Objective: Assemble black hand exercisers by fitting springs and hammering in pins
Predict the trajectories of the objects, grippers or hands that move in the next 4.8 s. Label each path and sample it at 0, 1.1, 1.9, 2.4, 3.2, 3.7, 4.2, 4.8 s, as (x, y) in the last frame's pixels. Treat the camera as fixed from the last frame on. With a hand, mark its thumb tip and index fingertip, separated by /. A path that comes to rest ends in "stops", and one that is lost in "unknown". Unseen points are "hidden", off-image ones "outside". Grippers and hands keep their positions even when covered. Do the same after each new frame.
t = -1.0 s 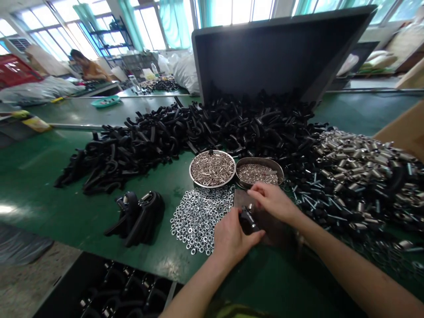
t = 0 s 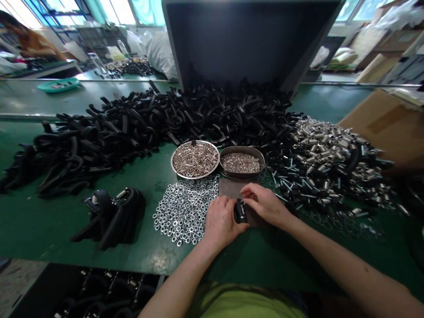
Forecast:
black exerciser handle with spring and adjusting screw: (240, 211) (243, 213) (231, 211) (238, 211) (244, 203) (245, 215) stops
wooden-handled hammer: (325, 243) (325, 243) (325, 243) (325, 243) (325, 243) (335, 245) (318, 219) (304, 226)
left hand: (245, 224)/(237, 206) (245, 225)/(244, 199) (218, 194)/(230, 199) (226, 195)/(236, 198) (250, 210)/(246, 192) (250, 230)/(244, 205) (249, 229)/(243, 207) (250, 230)/(243, 208)
right hand: (248, 198)/(242, 196) (242, 165)/(244, 166) (247, 197)/(247, 200) (249, 198)/(248, 203) (254, 203)/(246, 199) (286, 220)/(285, 212) (304, 220)/(289, 201) (293, 222)/(280, 208)

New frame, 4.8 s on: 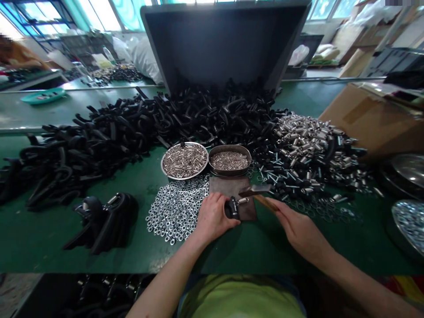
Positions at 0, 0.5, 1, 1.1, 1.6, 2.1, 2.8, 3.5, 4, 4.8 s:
black exerciser handle with spring and adjusting screw: (233, 208) (246, 205) (248, 207) (247, 206) (249, 206) (251, 215) (244, 225) (235, 225) (235, 221) (234, 216)
black hooked exerciser handle: hidden hidden hidden hidden (128, 135) (120, 149) (213, 204) (217, 205) (218, 210) (221, 200)
wooden-handled hammer: (282, 213) (314, 239) (314, 239) (314, 239) (314, 239) (314, 239) (314, 239) (314, 239) (314, 239) hidden
left hand: (238, 223)/(232, 203) (255, 219)/(241, 201) (152, 143)/(149, 141) (151, 142)/(145, 141) (128, 125)/(127, 128) (127, 157)/(128, 146) (223, 210)/(219, 201) (239, 217)/(226, 197) (237, 227)/(211, 185) (233, 209)/(226, 185)
right hand: (275, 211)/(264, 199) (262, 218)/(257, 198) (246, 202)/(242, 203) (245, 202)/(242, 203) (246, 201)/(243, 202) (245, 203)/(244, 202) (249, 201)/(243, 205) (245, 217)/(239, 211) (227, 204)/(225, 213) (227, 196)/(235, 201)

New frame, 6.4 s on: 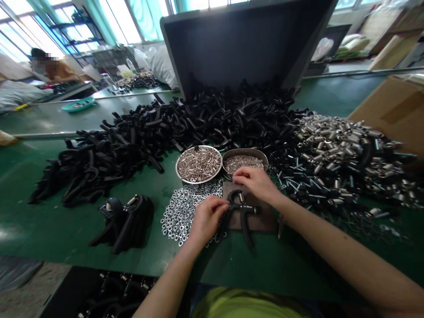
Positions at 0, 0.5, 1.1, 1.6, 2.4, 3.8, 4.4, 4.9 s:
black exerciser handle with spring and adjusting screw: (244, 221) (244, 221) (246, 221) (245, 221) (229, 212) (236, 219) (236, 223) (235, 224)
black hooked exerciser handle: (230, 209) (237, 206) (234, 201) (233, 202) (250, 210) (256, 221) stops
wooden-handled hammer: hidden hidden (339, 249) (298, 221) (338, 247) (330, 247) (330, 247) (338, 246)
left hand: (227, 205)/(230, 206) (234, 205)/(239, 199) (232, 215)/(241, 205) (229, 217)/(236, 200) (253, 224)/(250, 212) (240, 180)/(235, 178) (245, 206)/(244, 207) (248, 208)/(245, 207)
right hand: (233, 176)/(232, 180) (240, 189)/(240, 192) (309, 233)/(314, 236) (274, 202)/(260, 193) (285, 194)/(279, 194) (250, 193)/(250, 194) (246, 193)/(246, 193) (300, 224)/(297, 217)

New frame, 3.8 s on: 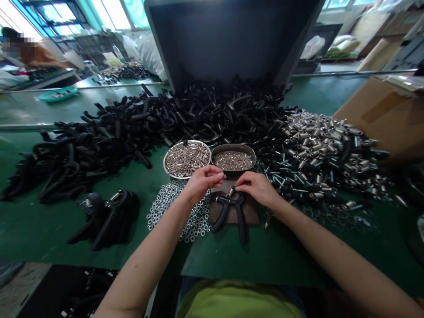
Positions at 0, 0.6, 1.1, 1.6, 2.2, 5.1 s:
black exerciser handle with spring and adjusting screw: (222, 213) (221, 217) (221, 218) (221, 219) (220, 220) (75, 213)
black hooked exerciser handle: (241, 215) (241, 214) (241, 213) (241, 214) (241, 214) (96, 208)
wooden-handled hammer: (308, 237) (308, 237) (314, 236) (303, 228) (278, 202) hidden
left hand: (225, 175)/(222, 173) (231, 200)/(230, 201) (234, 202)/(231, 202) (235, 205)/(232, 202) (234, 203)/(228, 197) (81, 201)/(78, 198)
right hand: (237, 188)/(236, 188) (233, 188)/(233, 188) (282, 217)/(280, 210) (297, 216)/(286, 206) (269, 197)/(261, 177) unknown

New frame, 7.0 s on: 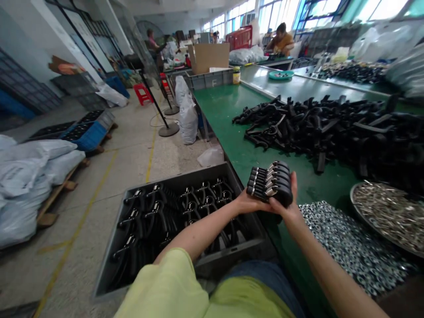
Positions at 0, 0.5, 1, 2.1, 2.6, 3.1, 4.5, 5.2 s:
stack of assembled black hand exercisers: (271, 184) (154, 242) (144, 261) (169, 229) hidden hidden hidden hidden
black exerciser handle: hidden hidden hidden hidden hidden hidden (356, 250) outside
right hand: (269, 197)/(293, 173) (248, 232)/(243, 211) (249, 234)/(244, 219) (255, 250)/(248, 232) outside unknown

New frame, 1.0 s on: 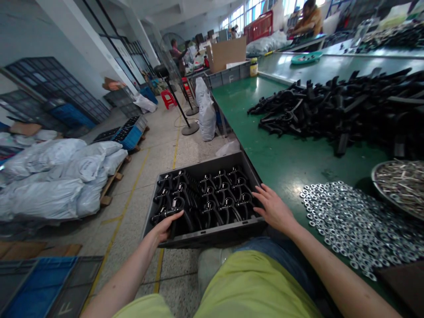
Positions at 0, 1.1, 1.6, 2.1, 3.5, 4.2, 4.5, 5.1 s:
stack of assembled black hand exercisers: (174, 214) (190, 192) hidden hidden hidden hidden hidden hidden
black exerciser handle: hidden hidden hidden hidden (370, 223) outside outside outside
right hand: (257, 205)/(253, 193) (261, 217)/(256, 203) outside/(399, 284) unknown

